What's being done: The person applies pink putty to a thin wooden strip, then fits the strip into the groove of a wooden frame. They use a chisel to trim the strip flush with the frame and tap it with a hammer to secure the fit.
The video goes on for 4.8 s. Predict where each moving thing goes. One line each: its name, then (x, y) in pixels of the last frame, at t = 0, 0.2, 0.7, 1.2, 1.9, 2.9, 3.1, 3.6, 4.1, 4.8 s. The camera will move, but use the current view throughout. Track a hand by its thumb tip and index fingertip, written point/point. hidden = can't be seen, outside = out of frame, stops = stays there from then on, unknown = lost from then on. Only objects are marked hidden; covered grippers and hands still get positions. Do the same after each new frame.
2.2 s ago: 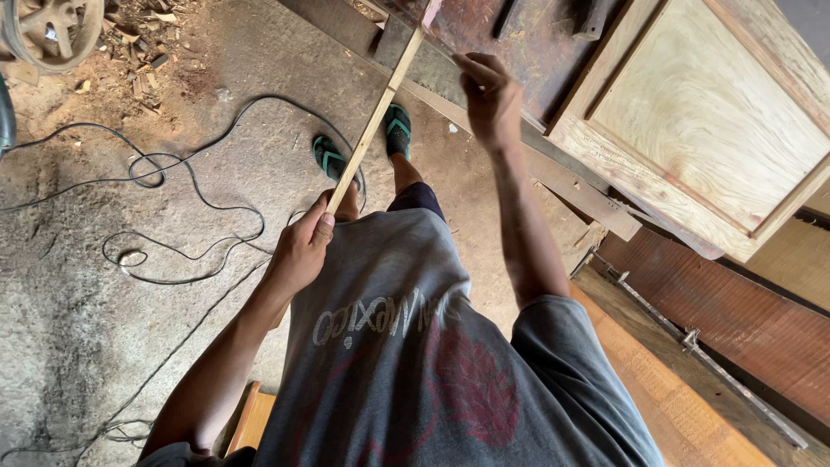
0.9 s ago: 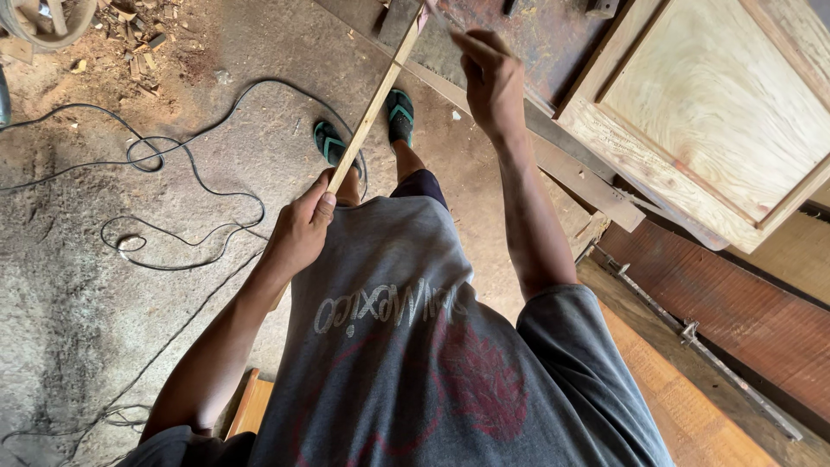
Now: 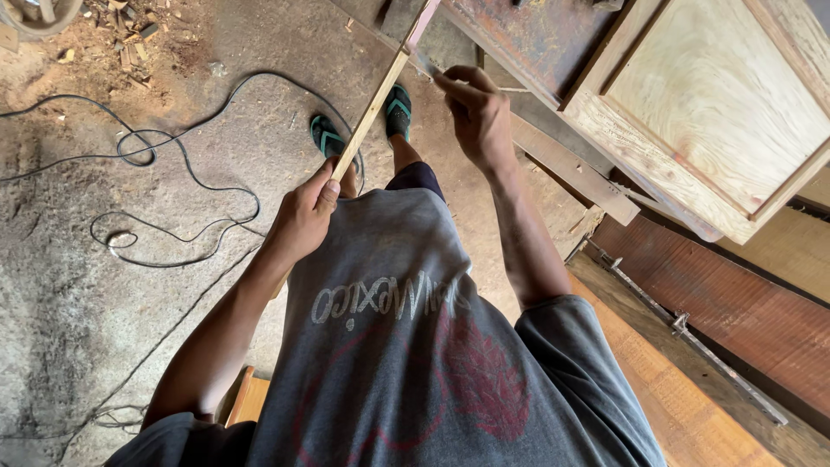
thin wooden strip: (399, 61) (405, 60) outside outside (436, 44) (441, 54) (438, 52) (438, 56) (438, 59) (432, 64)
narrow metal putty knife: (434, 73) (437, 79) outside outside (550, 66) (477, 54) (497, 26) (471, 57) (488, 45) (476, 49)
left hand: (341, 180)/(353, 169) (340, 181)/(353, 174) (336, 19)/(320, 9) outside (373, 138)/(382, 143) (379, 123)/(397, 100) stops
right hand: (450, 91)/(436, 80) (447, 103)/(437, 88) outside outside (546, 85)/(552, 68) (478, 76)/(477, 60) (503, 47)/(497, 31) (467, 76)/(465, 63) (501, 59)/(486, 49) (487, 69)/(477, 51)

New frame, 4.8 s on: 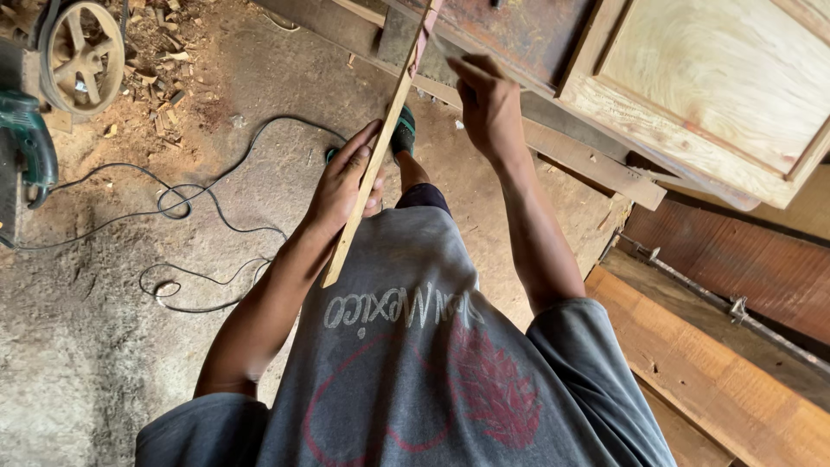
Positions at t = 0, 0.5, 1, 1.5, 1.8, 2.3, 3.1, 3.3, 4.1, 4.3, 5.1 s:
thin wooden strip: (406, 80) (405, 89) (405, 87) (407, 89) (402, 86) (413, 96) (420, 86) (420, 82) (420, 90) stops
narrow metal putty knife: (447, 56) (420, 114) (436, 116) (445, 89) (429, 131) (462, 138) (447, 124) (440, 111) (444, 140) (436, 168) (436, 177)
left hand: (365, 147)/(380, 118) (367, 146)/(383, 118) (367, 143)/(382, 115) (372, 140)/(386, 113) (369, 140)/(379, 112) (383, 137)/(401, 105) (385, 144)/(403, 126) stops
right hand: (463, 73)/(448, 58) (427, 137)/(425, 131) (452, 134)/(438, 120) (461, 109)/(447, 95) (452, 146)/(435, 134) (473, 166)/(469, 144) (465, 133)/(453, 124) (439, 134)/(433, 123) (454, 160)/(442, 153) (442, 179)/(435, 176) (444, 189)/(436, 183)

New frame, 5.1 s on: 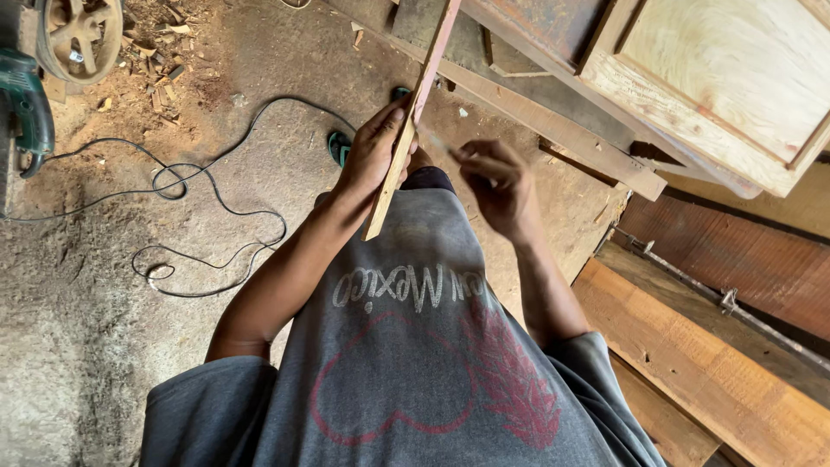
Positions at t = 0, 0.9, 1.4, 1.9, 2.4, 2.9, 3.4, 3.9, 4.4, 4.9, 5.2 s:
thin wooden strip: (431, 65) (440, 68) outside outside outside (447, 3) (466, 41) (459, 41) (456, 49) (455, 59) (456, 61)
narrow metal putty knife: (449, 149) (450, 153) (492, 52) outside outside (525, 54) (454, 157) (465, 139) (449, 181) (450, 184) (446, 193)
left hand: (399, 113)/(418, 104) (407, 112)/(425, 97) (356, 19)/outside outside outside (398, 76)/(421, 56) (428, 98)/(447, 78) (423, 101)/(439, 78) (427, 96)/(442, 72) (430, 94)/(445, 69) (431, 93)/(449, 67)
right hand: (456, 163)/(449, 156) (465, 182)/(458, 167) (502, 75)/(501, 52) outside outside (531, 72)/(532, 56) (462, 181)/(460, 164) (481, 160)/(470, 142) (452, 204)/(447, 197) (471, 209)/(462, 193) (452, 214)/(446, 204)

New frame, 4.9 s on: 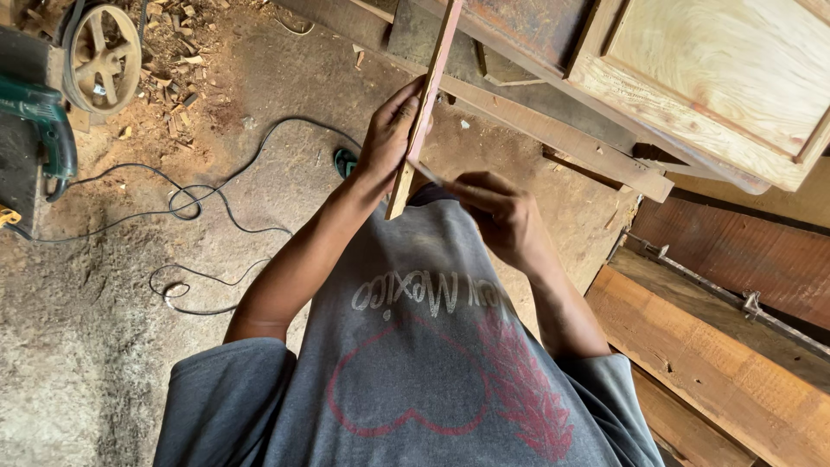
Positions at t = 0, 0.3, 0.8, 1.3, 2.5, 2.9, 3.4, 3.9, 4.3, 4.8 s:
thin wooden strip: (438, 62) (440, 64) (446, 64) (435, 46) outside outside outside outside outside (143, 29)
narrow metal putty knife: (438, 180) (435, 190) (448, 180) (532, 150) outside (353, 45) (300, 32) (307, 85) (363, 18) outside
left hand: (416, 96)/(430, 73) (417, 95)/(434, 70) (425, 92)/(439, 66) (409, 85)/(424, 55) (281, 13)/outside outside outside outside outside (141, 62)/(136, 18)
right hand: (460, 204)/(450, 189) (442, 211)/(435, 201) (468, 202)/(456, 188) (538, 170)/(534, 159) outside (383, 61)/(361, 39) (354, 53)/(310, 33) (353, 102)/(318, 86) (401, 34)/(378, 18) outside

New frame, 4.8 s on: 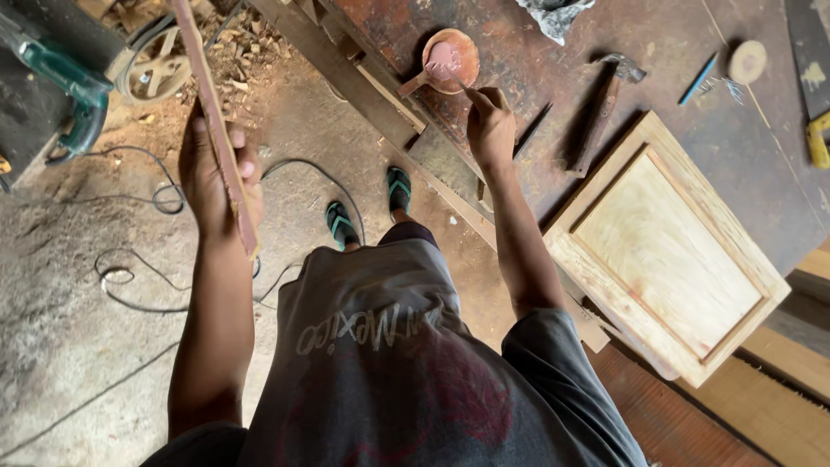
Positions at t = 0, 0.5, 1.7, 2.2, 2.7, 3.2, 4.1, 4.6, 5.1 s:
thin wooden strip: (207, 97) (200, 143) (371, 77) (370, 78) (322, 80) (181, 143) (174, 119) (168, 127) (106, 135)
narrow metal putty knife: (467, 90) (464, 79) (464, 92) (465, 93) (462, 86) (278, 219) (260, 215) (257, 215) (328, 205)
left hand: (192, 116)/(208, 88) (199, 185)/(212, 163) (381, 120)/(367, 93) (381, 118)/(367, 94) (329, 105)/(317, 77) (200, 151)/(213, 144) (188, 139)/(198, 124) (184, 138)/(185, 120) (111, 148)/(110, 127)
right hand: (477, 103)/(470, 92) (481, 98)/(470, 86) (479, 106)/(469, 98) (481, 105)/(471, 98) (476, 100)/(471, 87) (302, 221)/(280, 216) (290, 222)/(261, 219) (292, 224)/(260, 222) (329, 197)/(307, 199)

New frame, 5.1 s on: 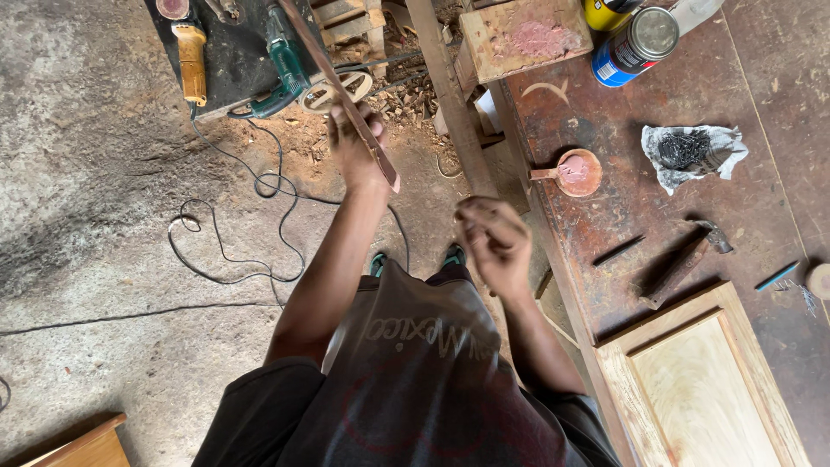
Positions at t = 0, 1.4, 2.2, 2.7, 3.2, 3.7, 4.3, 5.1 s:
thin wooden strip: (340, 91) (124, 49) (423, 41) (586, 79) (570, 51) (623, 101) (547, 204) (548, 206)
narrow metal putty knife: (464, 223) (549, 195) (598, 214) (596, 208) (591, 204) (691, 257) (618, 326) (601, 311)
left hand: (335, 100)/(347, 88) (177, 95)/(191, 86) (439, 64)/(438, 38) (591, 86)/(588, 73) (590, 90)/(592, 78) (616, 115)/(621, 92) (527, 190)/(560, 191) (526, 192)/(561, 201)
right hand: (465, 218)/(456, 209) (552, 206)/(551, 194) (601, 228)/(600, 215) (600, 219)/(596, 207) (599, 216)/(597, 206) (691, 279)/(700, 268) (630, 347)/(637, 334) (609, 344)/(608, 331)

